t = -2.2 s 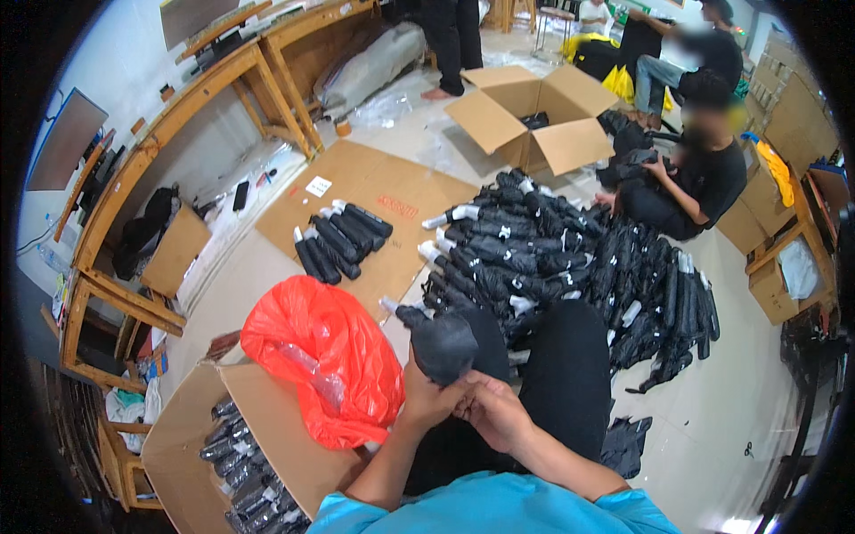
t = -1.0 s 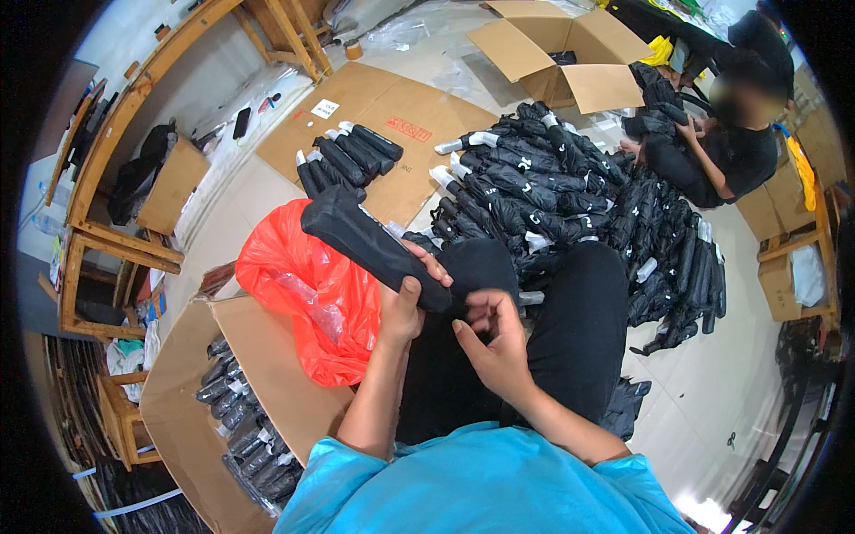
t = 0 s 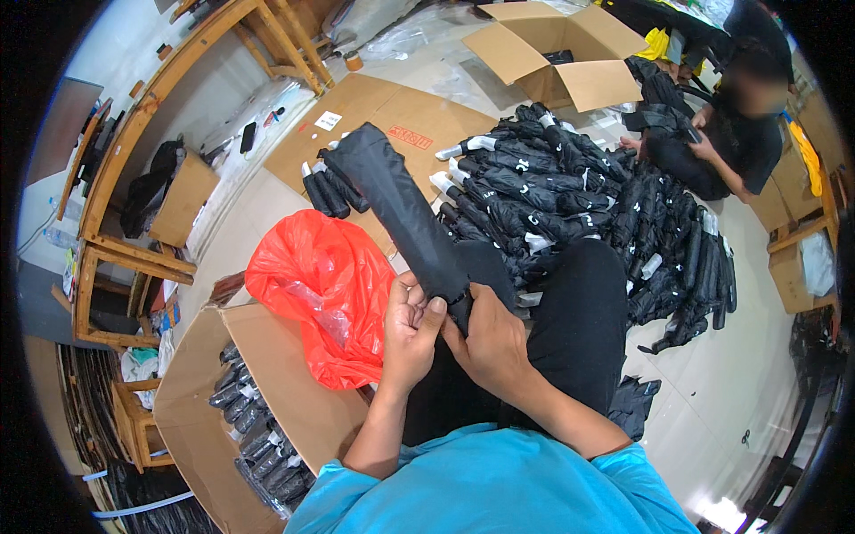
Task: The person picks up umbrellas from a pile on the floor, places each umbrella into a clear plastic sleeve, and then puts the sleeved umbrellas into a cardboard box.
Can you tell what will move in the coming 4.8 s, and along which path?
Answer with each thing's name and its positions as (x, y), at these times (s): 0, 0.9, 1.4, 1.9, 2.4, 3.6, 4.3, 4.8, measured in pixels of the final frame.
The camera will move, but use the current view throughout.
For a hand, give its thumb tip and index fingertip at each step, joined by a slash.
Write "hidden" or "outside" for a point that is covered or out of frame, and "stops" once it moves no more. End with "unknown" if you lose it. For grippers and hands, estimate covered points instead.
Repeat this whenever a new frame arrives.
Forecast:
black folded umbrella in fabric cover: (407, 227) (469, 221) (462, 224) (455, 232) (464, 238) (465, 249) (442, 243) (476, 235)
left hand: (443, 301)/(430, 272) (454, 305)/(455, 300) (459, 309)/(452, 303) (439, 280)/(449, 297) (445, 305)/(434, 292) (453, 295)/(457, 284) (436, 235)/(456, 225) (522, 327)/(489, 270)
right hand: (443, 321)/(469, 293) (461, 327)/(472, 315) (458, 336)/(467, 324) (455, 329)/(467, 322) (463, 325)/(478, 326) (462, 320)/(478, 326) (466, 321)/(488, 308) (486, 331)/(502, 291)

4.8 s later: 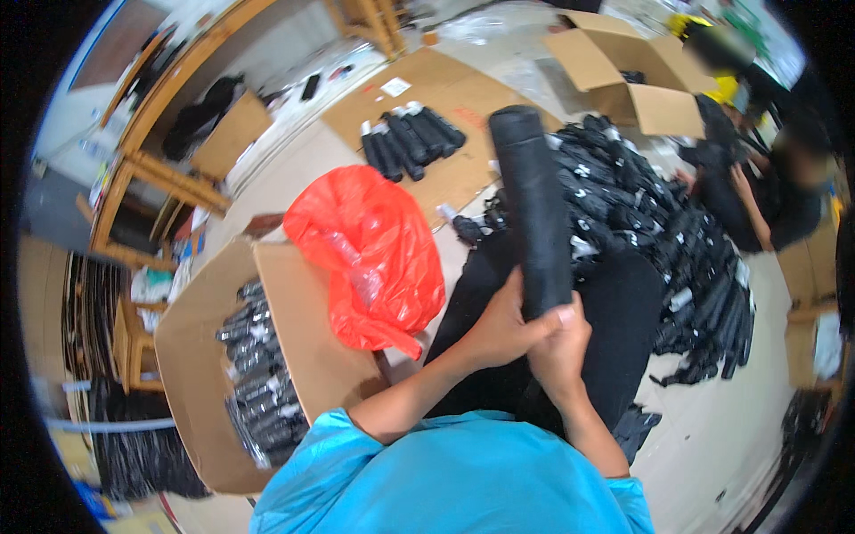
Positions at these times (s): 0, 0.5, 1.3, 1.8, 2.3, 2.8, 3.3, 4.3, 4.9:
black folded umbrella in fabric cover: (538, 220) (505, 285) (538, 284) (539, 292) (538, 280) (540, 269) (552, 260) (533, 307) (515, 318)
clear plastic sleeve: hidden hidden (349, 258) (350, 260) (460, 316) (450, 317) (457, 288) (421, 221) (432, 216)
left hand: (566, 318)/(543, 257) (507, 265)/(510, 252) (372, 263)/(365, 258) (363, 265)/(365, 265) (429, 316)/(450, 307) (405, 291)/(417, 281) (371, 279)/(422, 264) (429, 225)/(443, 232) (452, 238)/(453, 234)
right hand: (526, 317)/(549, 281) (527, 366)/(536, 310) (534, 350)/(531, 351) (534, 357)/(536, 356) (547, 360)/(522, 343) (547, 334)/(527, 331) (553, 314)/(527, 315) (532, 376)/(541, 363) (523, 381)/(537, 359)

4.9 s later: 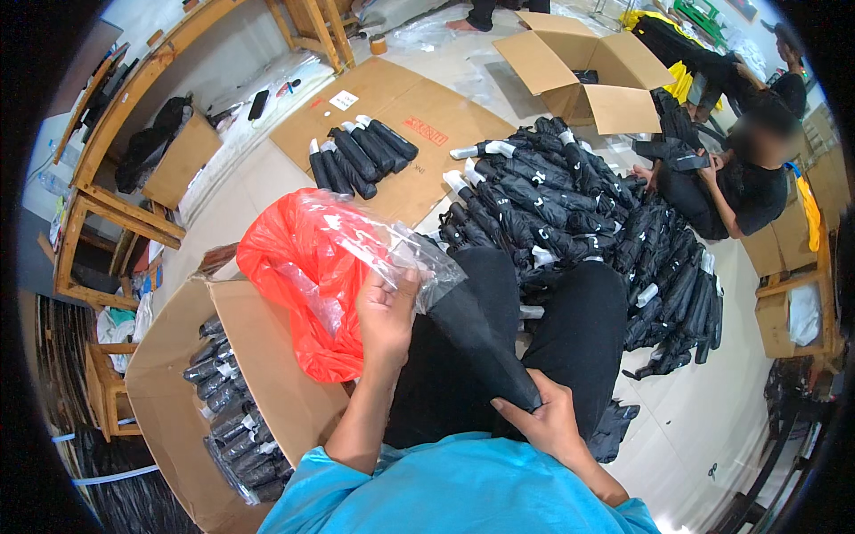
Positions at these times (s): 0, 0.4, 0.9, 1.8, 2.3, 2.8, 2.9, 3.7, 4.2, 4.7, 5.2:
clear plastic sleeve: (387, 247) (335, 256) (390, 240) (374, 252) (373, 249) (393, 244) (384, 234) (390, 253) (361, 271) (389, 277) (401, 287)
left hand: (411, 269)/(411, 264) (379, 264)/(380, 267) (387, 263)/(390, 261) (419, 266)/(415, 256) (427, 274)/(414, 257) (434, 281)/(429, 259) (428, 276)/(429, 257) (435, 297)/(436, 276) (428, 294)/(431, 272) (432, 300)/(440, 280) (442, 311)/(452, 290)
right hand: (498, 404)/(509, 381) (499, 405)/(509, 380) (497, 404)/(504, 387) (503, 413)/(509, 394) (504, 397)/(515, 380) (508, 393)/(524, 369) (507, 394)/(524, 369) (516, 392)/(534, 366) (520, 391)/(537, 365) stops

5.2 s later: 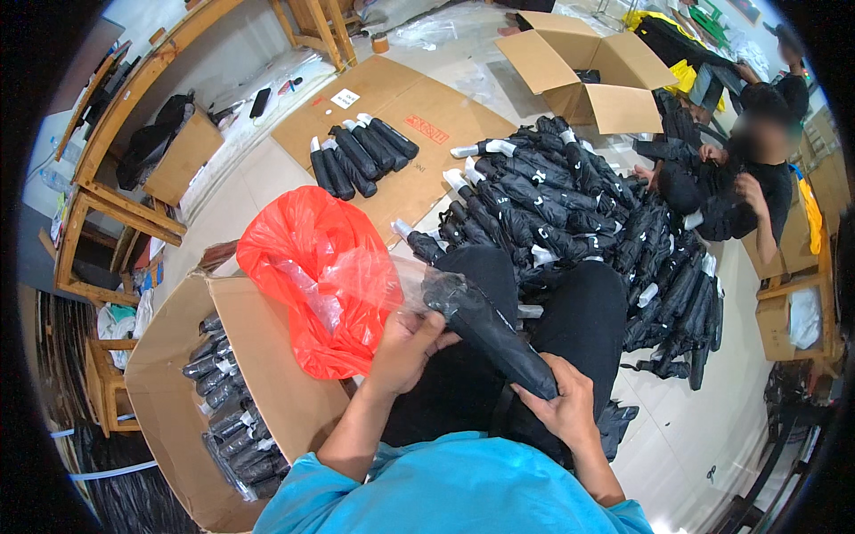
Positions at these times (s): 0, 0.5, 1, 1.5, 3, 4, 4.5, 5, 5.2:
black folded umbrella in fabric cover: (492, 336) (495, 346) (488, 345) (491, 343) (473, 296) (466, 296) (420, 281) (409, 326) (422, 301)
clear plastic sleeve: (398, 284) (402, 272) (394, 271) (387, 249) (463, 276) (460, 285) (411, 274) (407, 323) (420, 297)
left hand: (439, 308)/(450, 288) (427, 296)/(457, 284) (428, 297)/(450, 278) (423, 296)/(455, 278) (498, 348)/(509, 325) (459, 284)/(478, 259) (416, 260)/(417, 255) (469, 331)/(454, 297) (472, 323)/(459, 297)
right hand: (518, 386)/(536, 358) (532, 386)/(545, 357) (523, 391)/(536, 363) (512, 394)/(526, 364) (489, 376)/(500, 351) (515, 336)/(478, 352) (494, 347)/(504, 327) (485, 334)/(483, 325) (480, 325)/(475, 325)

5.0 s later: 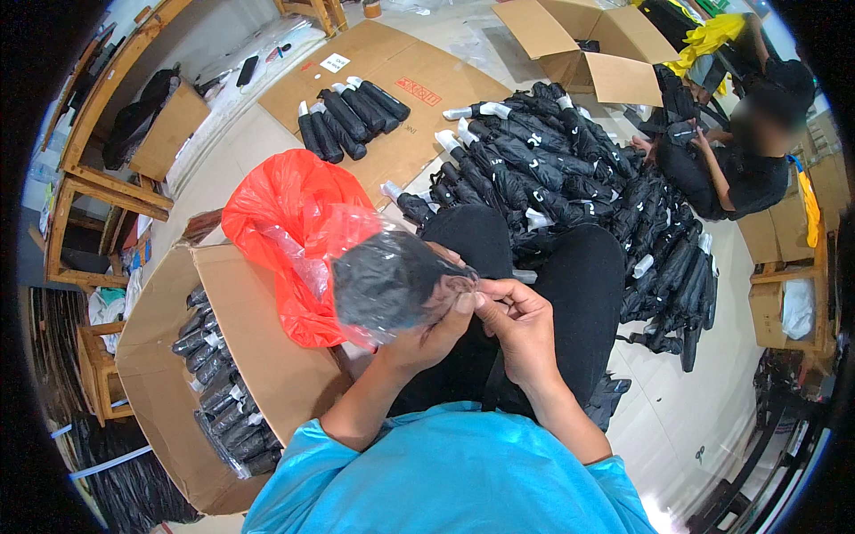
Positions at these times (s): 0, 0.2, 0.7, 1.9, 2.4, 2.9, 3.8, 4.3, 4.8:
black folded umbrella in fabric cover: (398, 287) (411, 260) (404, 258) (415, 237) (407, 218) (208, 308) hidden hidden hidden
clear plastic sleeve: (395, 284) (410, 256) (404, 253) (414, 235) (406, 210) (205, 305) hidden hidden hidden
left hand: (462, 292)/(446, 255) (465, 284)/(452, 255) (461, 285)/(446, 258) (433, 315)/(440, 261) (438, 295)/(398, 240) (267, 363)/(246, 328) (270, 408)/(266, 395) (183, 353)/(176, 347) (393, 317)/(392, 287)
right hand: (479, 297)/(477, 287) (473, 287)/(468, 287) (479, 288)/(484, 290) (477, 295)/(468, 282) (447, 303)/(449, 298) (490, 302)/(489, 300) (543, 338)/(543, 330) (593, 348)/(592, 351) (606, 304)/(616, 315)

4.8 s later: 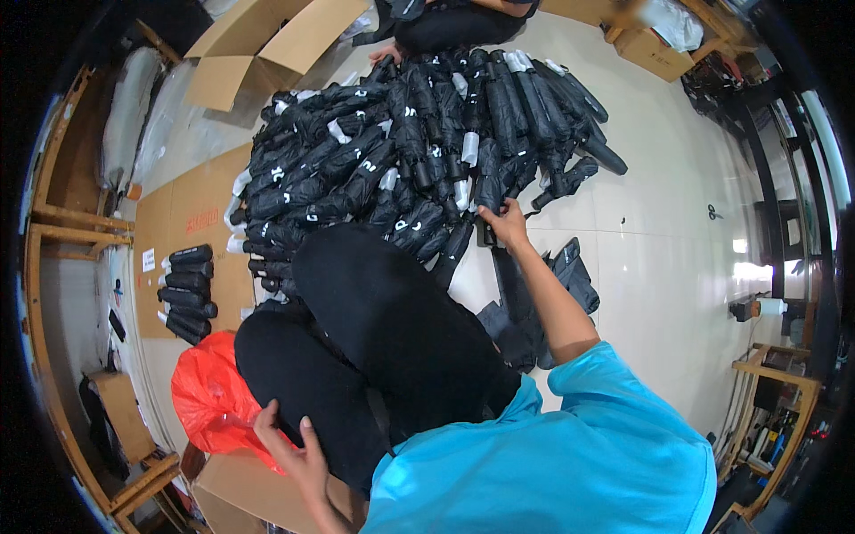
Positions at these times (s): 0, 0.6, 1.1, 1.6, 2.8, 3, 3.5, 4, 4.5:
black folded umbrella with white-wrapped handle: (536, 103) (536, 103) (538, 99) (374, 232) (365, 379) (358, 378) (290, 364) (269, 367) (295, 386)
clear plastic sleeve: hidden hidden hidden hidden hidden (246, 411) (251, 426) (308, 421) (311, 415)
left hand: (296, 428)/(273, 413) (275, 399)/(264, 399) (284, 371)/(276, 375) (416, 326)/(370, 257) (268, 401)/(272, 401) (257, 407)/(259, 407) (250, 449)/(240, 438) (227, 412)/(236, 392) (309, 414)/(302, 395)
right hand: (480, 209)/(504, 202) (540, 180)/(554, 177) (522, 118)/(534, 120) (410, 360)/(410, 303) (436, 413)/(414, 381) (433, 415)/(407, 383) (379, 415)/(312, 371) (358, 409)/(307, 383) (366, 420)/(336, 393)

